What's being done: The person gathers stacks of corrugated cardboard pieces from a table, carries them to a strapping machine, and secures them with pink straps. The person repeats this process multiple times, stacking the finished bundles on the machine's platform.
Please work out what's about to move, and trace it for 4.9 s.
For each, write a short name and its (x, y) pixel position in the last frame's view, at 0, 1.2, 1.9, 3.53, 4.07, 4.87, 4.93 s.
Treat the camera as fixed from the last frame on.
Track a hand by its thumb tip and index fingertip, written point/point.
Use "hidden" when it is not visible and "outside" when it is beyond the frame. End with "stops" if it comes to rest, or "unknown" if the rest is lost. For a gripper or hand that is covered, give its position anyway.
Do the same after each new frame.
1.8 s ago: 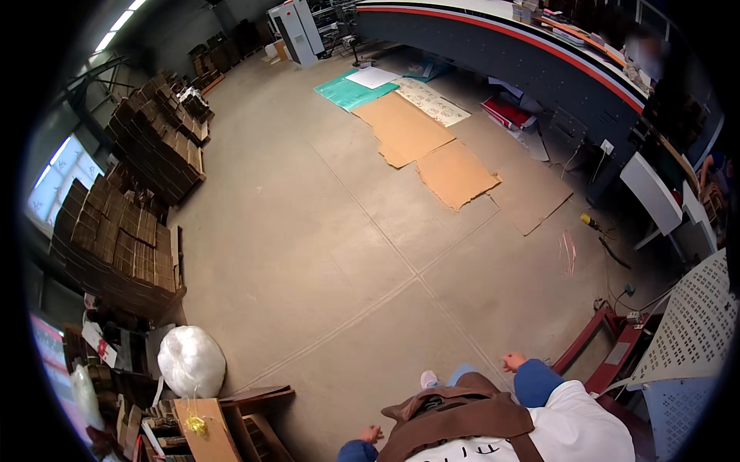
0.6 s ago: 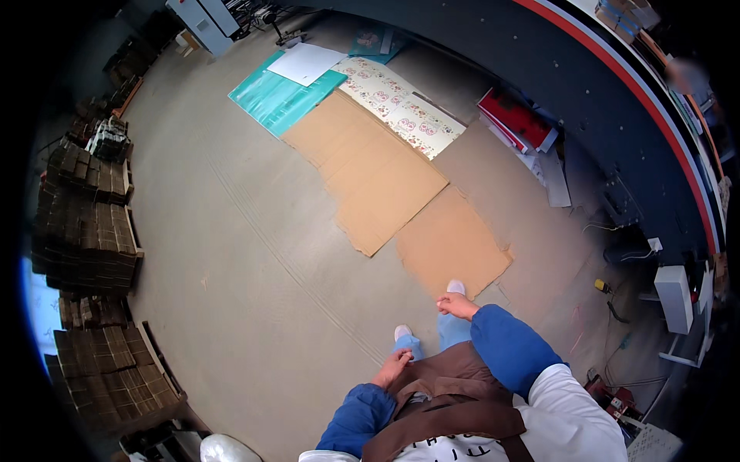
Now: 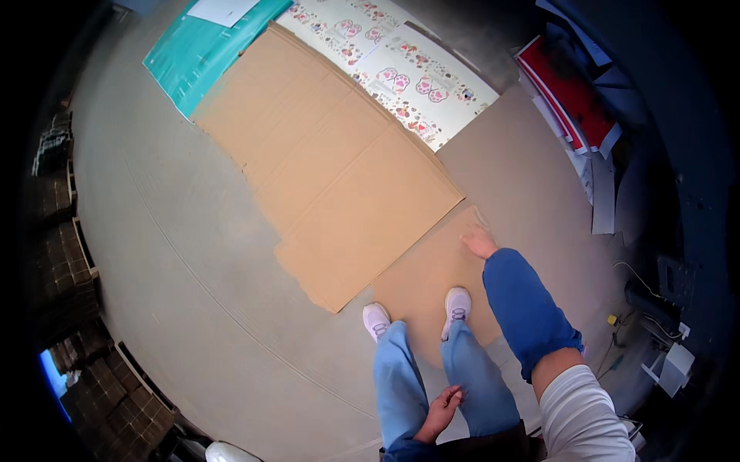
large torn brown cardboard sheet: (327, 167) (180, 197) (269, 75) (345, 117) stops
left hand: (459, 394)/(461, 387) (114, 236)/(130, 241) (176, 244)/(187, 218) (343, 419)/(342, 416) (242, 396)/(249, 392) (117, 289)/(128, 291) (112, 278)/(123, 280)
right hand: (460, 243)/(464, 225) outside/(245, 446) (387, 392)/(350, 360) (517, 405)/(524, 392) (500, 386)/(499, 387) (348, 300)/(351, 306) (337, 326)/(341, 332)

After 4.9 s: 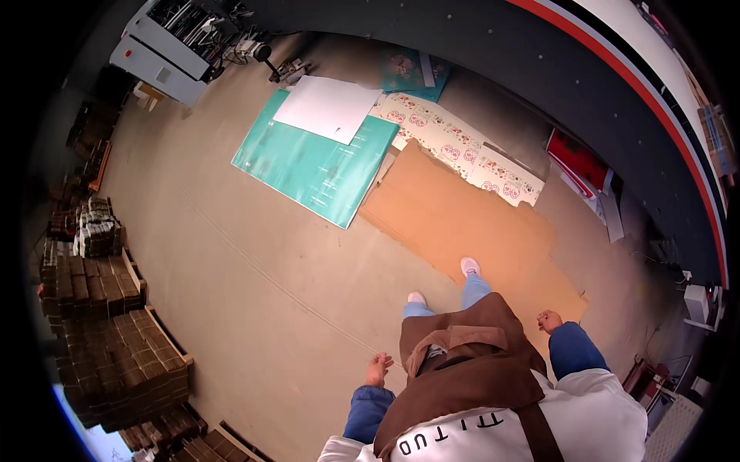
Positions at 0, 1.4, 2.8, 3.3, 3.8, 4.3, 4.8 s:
left hand: (385, 352)/(386, 353) (393, 322)/(386, 319) (637, 300)/(630, 297) (677, 321)/(675, 319) (698, 314)/(702, 315) stops
right hand: (537, 315)/(537, 317) (512, 366)/(508, 369) (585, 397)/(580, 395) (663, 372)/(661, 368) (659, 378)/(657, 375) (641, 382)/(638, 379) (636, 386)/(632, 384)

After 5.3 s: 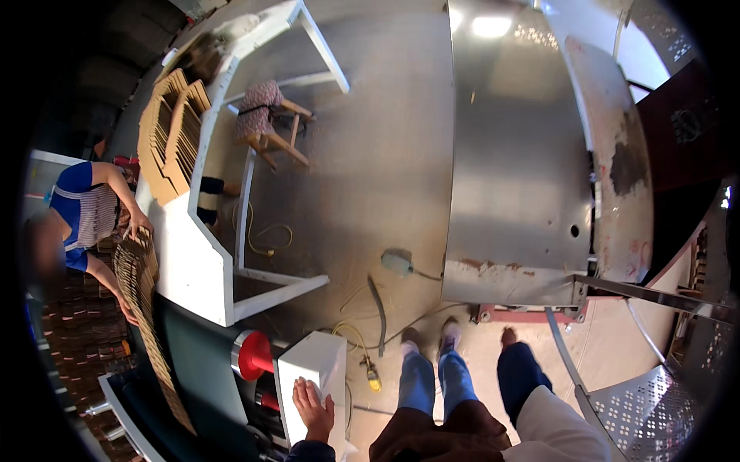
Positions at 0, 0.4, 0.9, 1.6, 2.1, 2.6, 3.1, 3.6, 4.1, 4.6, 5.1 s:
stack of folded corrugated cardboard pieces: (173, 136) (173, 136) (173, 136) (170, 144) (179, 164) (174, 144) (168, 136) (165, 144) (157, 152) (163, 158) hidden
left hand: (329, 400)/(308, 385) (339, 392)/(321, 376) (345, 390)/(328, 378) (187, 245)/(188, 249) (166, 198)/(175, 201) (157, 176)/(158, 186) (160, 170)/(161, 181) (151, 181)/(156, 192) (140, 170)/(131, 192) (135, 197)/(140, 206) unknown
right hand: (502, 327)/(502, 328) (404, 328)/(404, 321) (361, 157)/(369, 151) (175, 89)/(182, 91) (170, 122)/(176, 125) (169, 106)/(181, 111) (170, 92)/(177, 88) (164, 102)/(173, 100) (153, 122)/(162, 116) (162, 112)/(168, 116) (171, 86)/(169, 77)

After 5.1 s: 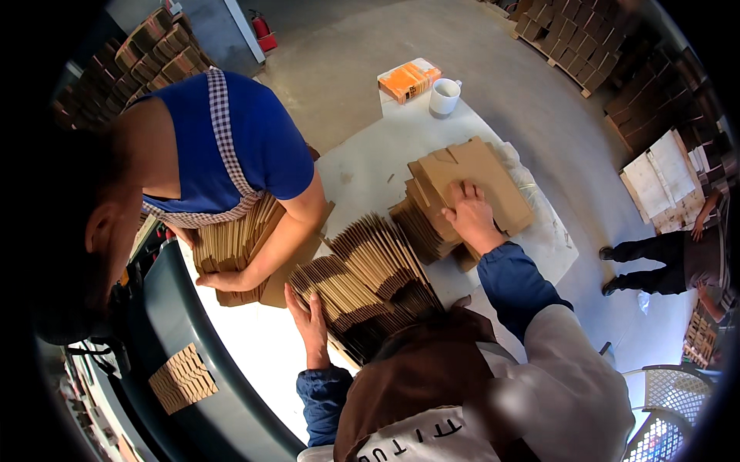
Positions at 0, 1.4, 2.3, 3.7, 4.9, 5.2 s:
stack of folded corrugated cardboard pieces: hidden (287, 325) (359, 295) outside outside outside
single flat folded cardboard piece: (476, 185) (319, 219) hidden hidden hidden hidden
right hand: (448, 208)/(456, 184) (377, 295)/(355, 280) (416, 244)/(407, 245) (366, 449)/(365, 442) outside outside

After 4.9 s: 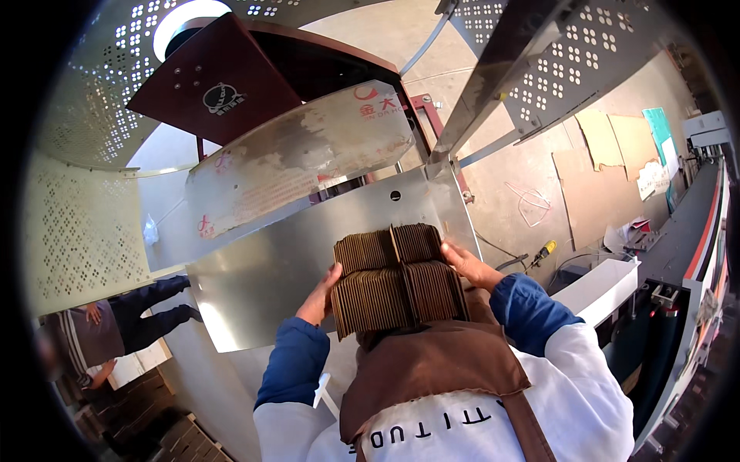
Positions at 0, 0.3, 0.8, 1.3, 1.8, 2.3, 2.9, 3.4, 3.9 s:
stack of folded corrugated cardboard pieces: (397, 277) (401, 269) (411, 258) (414, 257) (406, 253) (400, 202) (388, 201) (398, 201) (390, 181)
left hand: (339, 264)/(353, 267) (354, 258)/(360, 258) (359, 250)/(363, 250) (360, 252)/(362, 253) (357, 256)/(355, 248) (385, 248)/(350, 203) (384, 247)/(350, 206) (377, 245)/(350, 224) (372, 223)/(346, 199)
right hand: (441, 245)/(439, 245) (436, 239)/(436, 237) (414, 221)/(439, 186) (439, 196)/(440, 203) (448, 206)/(428, 219) (445, 225)/(450, 186) (371, 213)/(357, 163) (452, 231)/(464, 213) (439, 214)/(442, 207)

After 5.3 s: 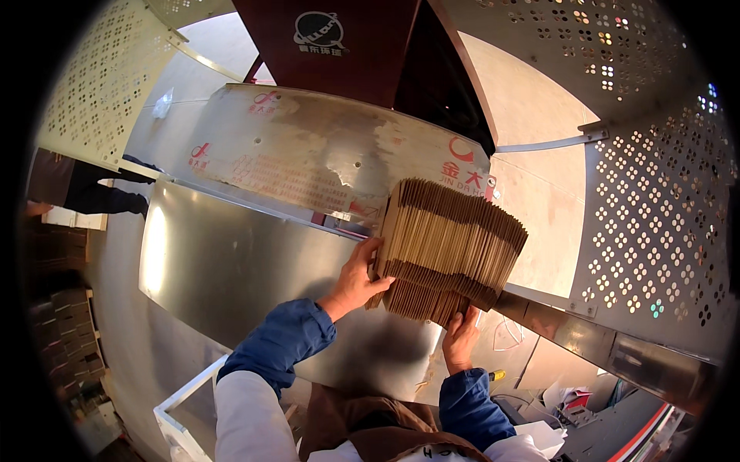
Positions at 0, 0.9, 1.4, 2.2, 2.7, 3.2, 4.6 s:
stack of folded corrugated cardboard pieces: (445, 248) (427, 235) (428, 235) (417, 232) (445, 251) (453, 249) (446, 245)
left hand: (392, 278)/(381, 240) (373, 243)/(368, 223) (371, 236)/(365, 215) (371, 252)/(367, 228) (387, 272)/(379, 234) (393, 273)/(388, 234) (398, 271)/(391, 231)
right hand: (460, 314)/(472, 299) (443, 291)/(459, 283) (444, 289)/(462, 279) (447, 298)/(466, 284) (457, 309)/(469, 299) stops

